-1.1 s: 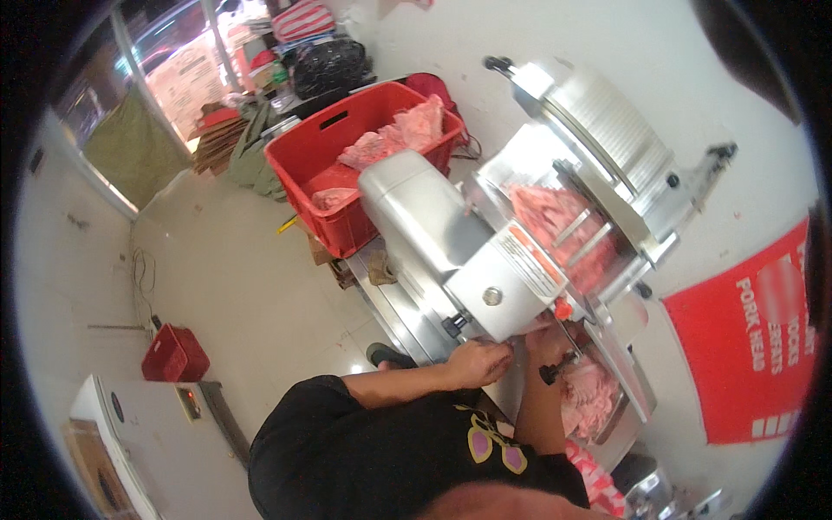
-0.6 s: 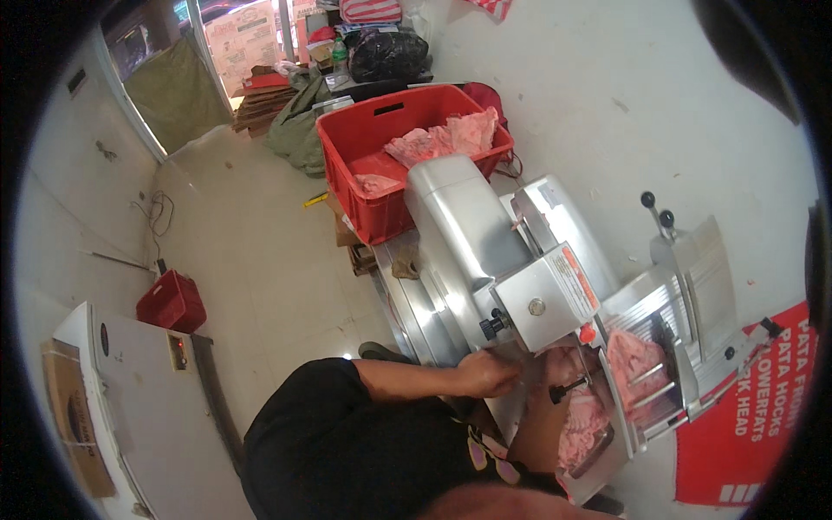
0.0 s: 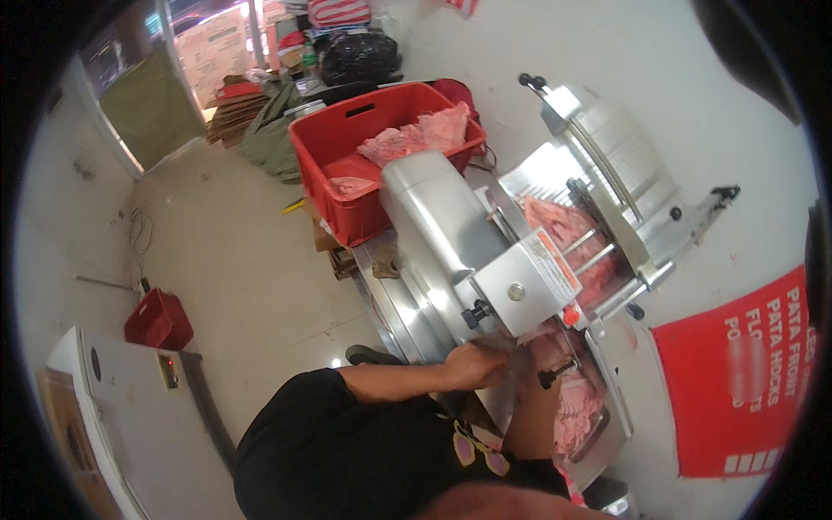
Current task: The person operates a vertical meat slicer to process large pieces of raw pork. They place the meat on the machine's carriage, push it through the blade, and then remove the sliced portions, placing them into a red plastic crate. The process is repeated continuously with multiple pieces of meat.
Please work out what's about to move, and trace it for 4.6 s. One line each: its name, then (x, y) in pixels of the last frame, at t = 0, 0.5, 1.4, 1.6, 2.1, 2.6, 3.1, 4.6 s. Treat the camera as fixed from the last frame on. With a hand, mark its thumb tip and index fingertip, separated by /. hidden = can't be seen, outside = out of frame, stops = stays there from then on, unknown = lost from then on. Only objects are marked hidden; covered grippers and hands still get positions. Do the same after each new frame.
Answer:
left hand: (499, 372)/(506, 358) (491, 366)/(493, 362) (487, 367)/(489, 362) (483, 367)/(488, 361) (483, 367)/(485, 362) stops
right hand: (565, 324)/(547, 310) (545, 318)/(531, 310) (530, 320)/(525, 319) (530, 317)/(525, 316) (532, 316)/(526, 315) (531, 314)/(524, 313) (534, 316)/(527, 313) (541, 314)/(534, 310)

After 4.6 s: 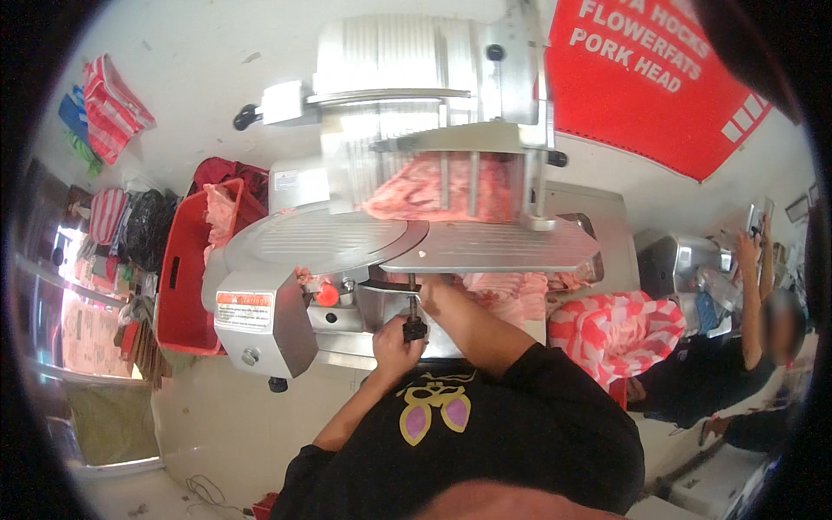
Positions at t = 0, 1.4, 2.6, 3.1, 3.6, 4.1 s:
stack of thin pork slices: hidden hidden hidden (438, 280) (473, 286) (475, 282)
left hand: (420, 331)/(411, 324) (414, 321)/(412, 319) (413, 326)/(409, 323) (436, 294)/(412, 257) (391, 230)/(388, 218) (394, 225)/(400, 223)
right hand: (410, 244)/(402, 246) (389, 225)/(379, 223) (395, 234)/(394, 239) (461, 256)/(466, 243) (467, 292)/(491, 251) (454, 296)/(477, 247)

